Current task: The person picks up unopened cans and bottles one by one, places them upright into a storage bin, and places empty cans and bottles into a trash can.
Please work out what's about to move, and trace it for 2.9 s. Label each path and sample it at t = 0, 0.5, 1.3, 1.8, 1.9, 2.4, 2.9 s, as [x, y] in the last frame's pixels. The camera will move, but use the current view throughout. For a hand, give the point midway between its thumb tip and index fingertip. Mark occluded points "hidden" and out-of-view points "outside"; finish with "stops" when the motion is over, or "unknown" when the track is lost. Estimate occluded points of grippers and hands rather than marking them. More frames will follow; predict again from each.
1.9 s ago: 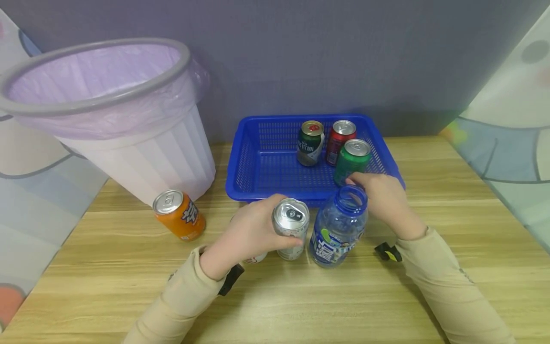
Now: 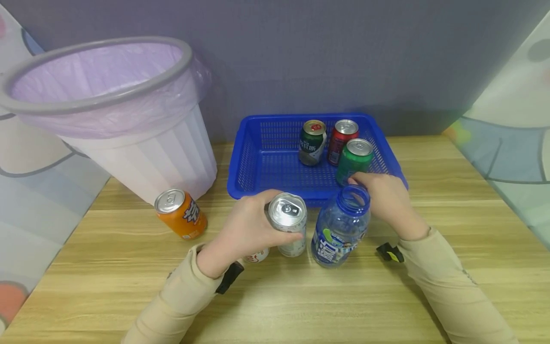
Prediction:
tall slim silver can: [290, 225] [286, 221] [286, 217] [288, 211] [288, 208] [287, 195] [284, 189]
left hand: [295, 222] [290, 219] [290, 213] [292, 204] [292, 202] [290, 186] [287, 181]

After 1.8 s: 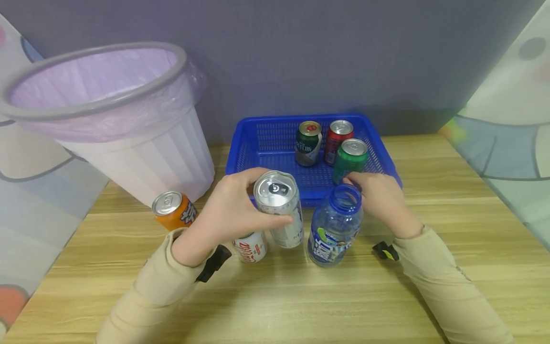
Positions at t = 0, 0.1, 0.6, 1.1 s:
tall slim silver can: [282, 210] [281, 207] [281, 195] [278, 189]
left hand: [285, 204] [285, 201] [284, 187] [280, 181]

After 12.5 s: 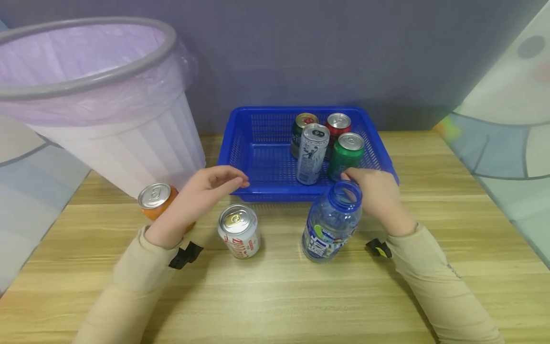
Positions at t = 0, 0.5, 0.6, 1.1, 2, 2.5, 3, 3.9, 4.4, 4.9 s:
left hand: [242, 182] [234, 195] [233, 196] [230, 206] [232, 219] [228, 229] [229, 227] [247, 226] stops

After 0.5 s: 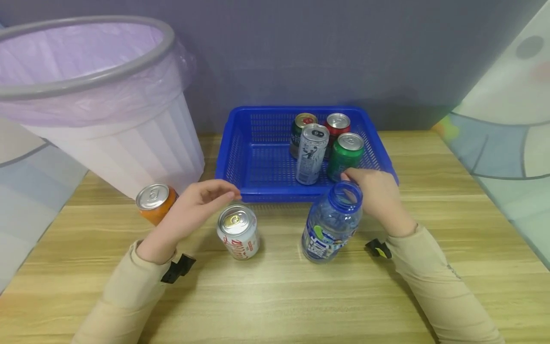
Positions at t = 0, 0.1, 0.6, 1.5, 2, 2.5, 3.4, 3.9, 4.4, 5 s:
left hand: [234, 195] [233, 197] [230, 207] [231, 219] [227, 230] [228, 227] [246, 226] stops

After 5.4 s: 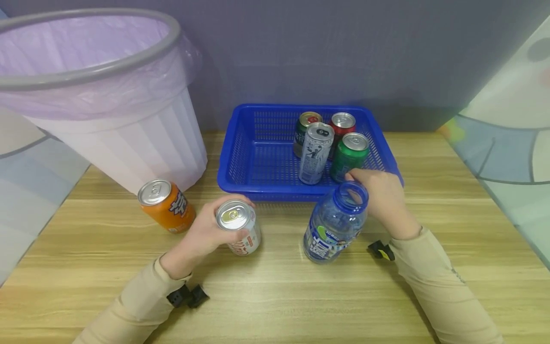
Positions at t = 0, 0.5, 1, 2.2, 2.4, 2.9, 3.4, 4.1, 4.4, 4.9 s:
white Coca-Cola can: [240, 227] [239, 226] [243, 225] [249, 209] [249, 203] [250, 198] [248, 187] [245, 170] [245, 166] [250, 155]
left hand: [247, 222] [245, 218] [250, 217] [259, 197] [258, 191] [255, 183] [253, 171] [245, 151] [245, 143] [252, 130]

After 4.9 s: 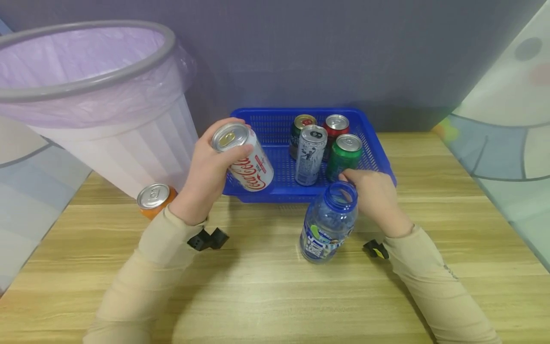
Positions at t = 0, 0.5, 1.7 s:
white Coca-Cola can: [244, 158] [248, 147] [255, 113]
left hand: [245, 133] [255, 122] [261, 84]

